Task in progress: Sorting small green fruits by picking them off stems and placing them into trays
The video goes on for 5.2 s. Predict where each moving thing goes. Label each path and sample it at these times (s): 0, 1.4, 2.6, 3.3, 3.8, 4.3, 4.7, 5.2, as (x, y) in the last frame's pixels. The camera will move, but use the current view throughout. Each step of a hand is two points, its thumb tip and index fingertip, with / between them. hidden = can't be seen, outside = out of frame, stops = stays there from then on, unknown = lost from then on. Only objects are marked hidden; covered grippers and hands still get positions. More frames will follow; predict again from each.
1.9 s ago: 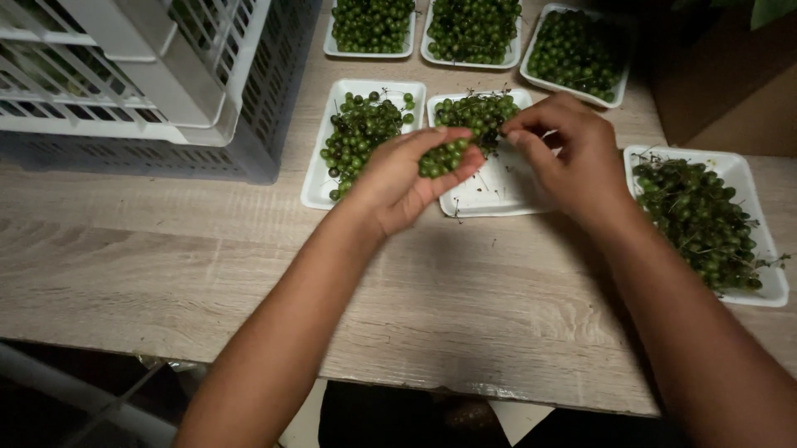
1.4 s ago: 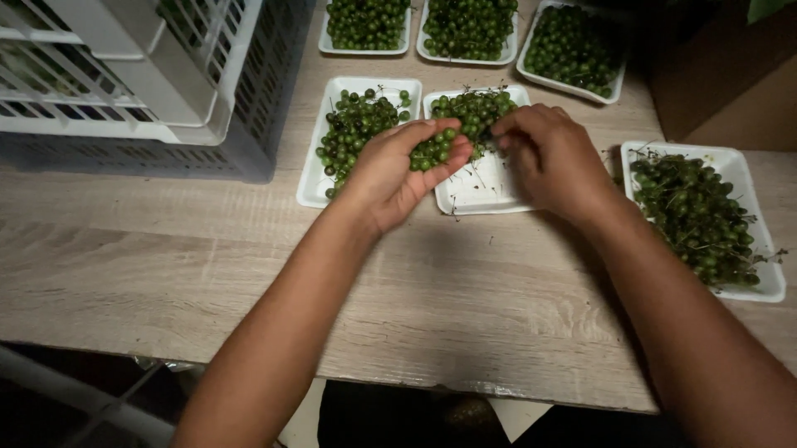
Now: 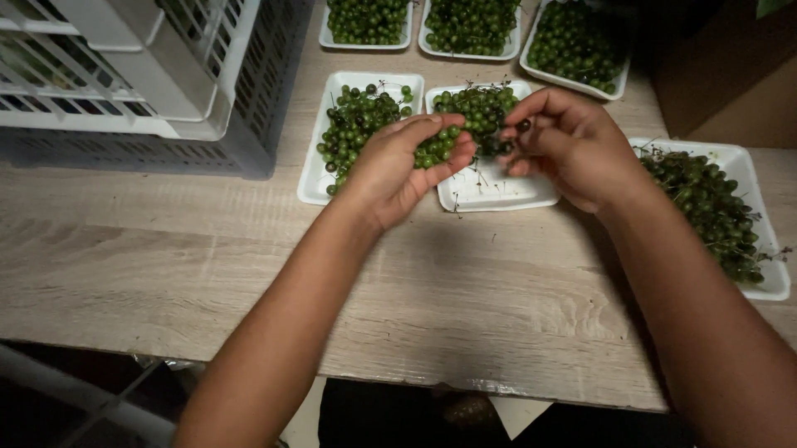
white foam tray of green fruits: (488, 146) (488, 146) (488, 146) (488, 146) (488, 146) (488, 146) (497, 162) (503, 162)
handful of small green fruits: (435, 147) (455, 169) hidden hidden hidden hidden hidden hidden
left hand: (436, 118)/(458, 119) (452, 116)/(481, 142) (317, 63)/(352, 64) (315, 51)/(352, 33) (315, 70)/(322, 57) (358, 100)/(346, 87) (413, 110)/(405, 67) (454, 130)/(457, 106)
right hand: (521, 138)/(511, 119) (481, 156)/(472, 131) (514, 120)/(503, 101) (514, 118)/(503, 103) (519, 116)/(507, 101) (550, 123)/(548, 112) (547, 157)/(546, 144) (508, 167)/(510, 151)

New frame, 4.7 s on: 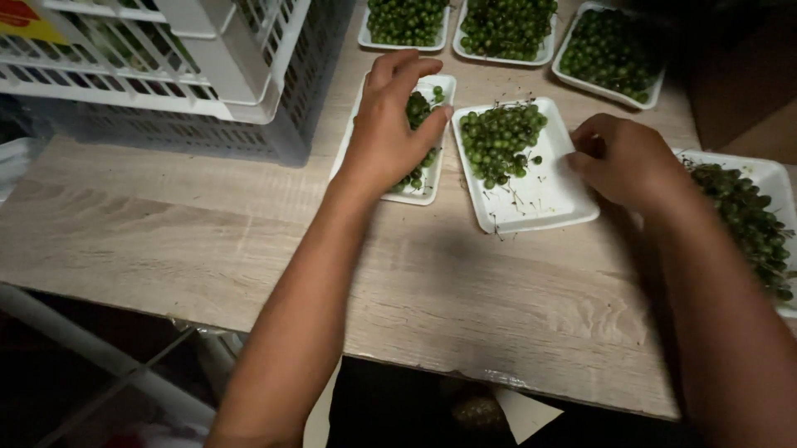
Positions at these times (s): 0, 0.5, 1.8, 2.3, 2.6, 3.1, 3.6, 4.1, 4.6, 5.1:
small sprig of green fruits: hidden hidden (535, 195) (542, 170) (541, 167) hidden hidden hidden hidden hidden
left hand: (444, 108)/(439, 67) (482, 129)/(487, 106) (489, 141)/(497, 129) (493, 140)/(501, 131) (498, 149)/(510, 142) (514, 177)/(529, 155) (504, 168)/(518, 148) (505, 160)/(515, 143) (501, 157)/(513, 149) (515, 141)/(540, 172)
right hand: (573, 162)/(573, 150) (533, 168)/(536, 154) (563, 176)/(543, 174) (561, 158)/(558, 157) (557, 152)/(547, 153) (561, 134)/(560, 126) (539, 173)/(532, 169) (559, 167)/(569, 166) (546, 196)/(541, 205) (533, 178)/(518, 180)

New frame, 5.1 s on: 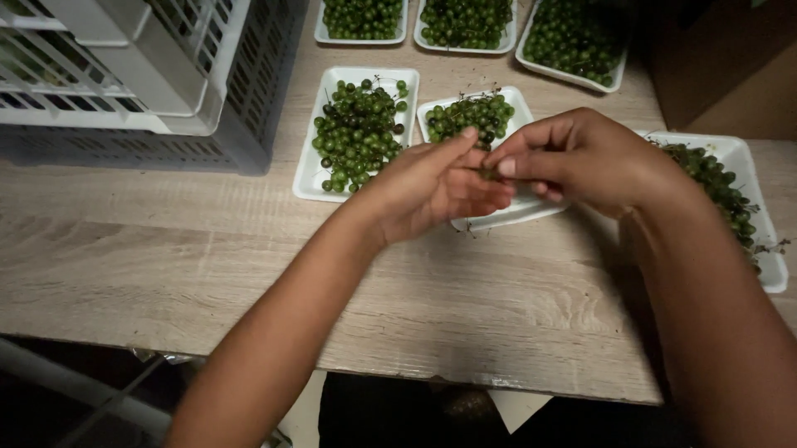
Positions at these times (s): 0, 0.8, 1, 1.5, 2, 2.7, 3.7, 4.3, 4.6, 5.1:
handful of small green fruits: hidden (463, 166) (420, 131) (410, 127) (414, 131) (444, 157) (427, 131) (434, 150) (447, 161) (420, 132)
left hand: (478, 134)/(507, 164) (441, 107)/(499, 146) (393, 88)/(442, 105) (386, 85)/(434, 97) (396, 88)/(443, 103) (439, 102)/(469, 134) (436, 121)/(444, 104) (428, 112)/(459, 127) (439, 114)/(473, 139) (408, 103)/(438, 110)
right hand: (501, 171)/(486, 174) (547, 77)/(513, 82) (510, 139)/(470, 130) (505, 161)/(486, 155) (480, 171)/(472, 169) (493, 148)/(478, 125) (491, 200)/(491, 190) (501, 151)/(498, 130) (471, 153)/(463, 127) (517, 132)/(479, 118)

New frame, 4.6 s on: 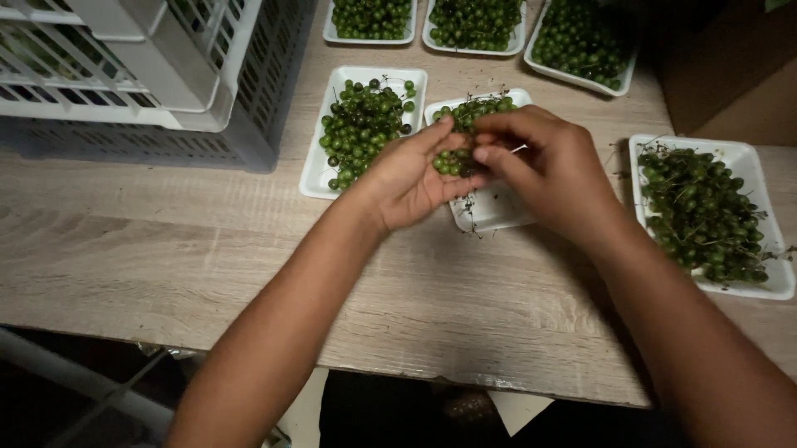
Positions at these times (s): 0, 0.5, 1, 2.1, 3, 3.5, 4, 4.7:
handful of small green fruits: (455, 162) (429, 133) (413, 124) (414, 123) (414, 122) (422, 131) (454, 154) (435, 131)
left hand: (448, 115)/(481, 140) (417, 104)/(447, 111) (397, 94)/(427, 95) (400, 94)/(429, 92) (399, 92)/(428, 92) (410, 97)/(441, 100) (443, 108)/(480, 132) (421, 102)/(455, 108)
right hand: (480, 154)/(473, 128) (526, 134)/(489, 119) (524, 154)/(484, 152) (473, 204)/(467, 194) (480, 200)/(468, 197) (502, 196)/(497, 199) (513, 155)/(503, 145) (515, 142)/(502, 128)

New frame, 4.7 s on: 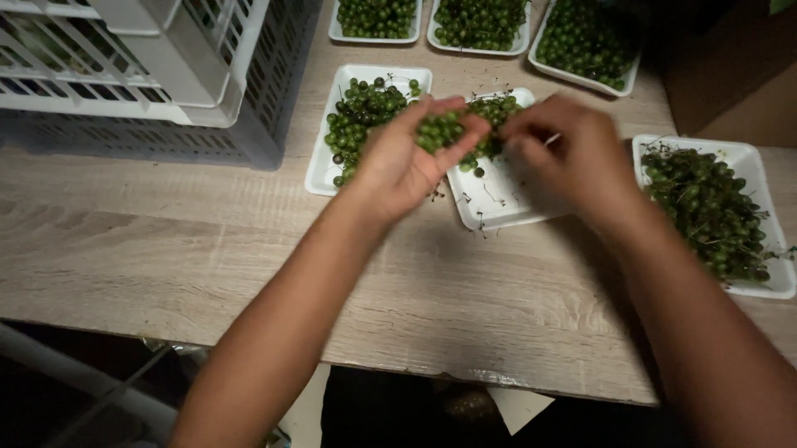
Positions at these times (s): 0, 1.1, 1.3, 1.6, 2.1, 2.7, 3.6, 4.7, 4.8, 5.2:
white foam tray of green fruits: (509, 157) (509, 157) (509, 157) (509, 157) (509, 157) (509, 157) (509, 157) (503, 166) (501, 167) (513, 177)
handful of small green fruits: (440, 131) (419, 127) (415, 125) (390, 110) (317, 93) hidden hidden hidden hidden hidden
left hand: (426, 103)/(460, 109) (412, 95)/(437, 105) (405, 94)/(433, 102) (376, 81)/(399, 87) (304, 73)/(309, 66) (357, 66)/(376, 74) (358, 69)/(368, 48) (368, 108)/(363, 72) (359, 117)/(362, 74) (406, 96)/(420, 56)
right hand: (519, 143)/(507, 129) (701, 154)/(713, 166) (717, 155)/(724, 164) (718, 112)/(729, 128) unknown

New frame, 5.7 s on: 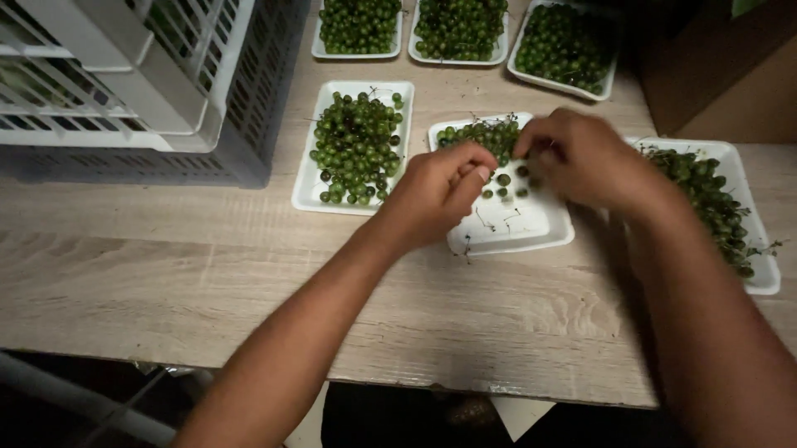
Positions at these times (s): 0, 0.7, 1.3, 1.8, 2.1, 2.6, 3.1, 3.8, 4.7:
white foam tray of green fruits: (501, 182) (492, 186) (492, 187) (483, 151) stops
left hand: (483, 174)/(495, 168) (468, 159)/(481, 162) (494, 268)/(486, 252) (475, 162)/(476, 165) (448, 125)/(468, 133) (443, 138)/(467, 138) (429, 120)/(438, 118) (444, 138)/(466, 139) (439, 130)/(451, 127)
right hand: (539, 161)/(519, 156) (563, 132)/(531, 124) (560, 131)/(537, 130) (525, 168)/(508, 155) (517, 145)/(511, 135) (503, 133)/(503, 122) (494, 179)/(495, 175) (505, 166)/(500, 152) (476, 196)/(469, 185)

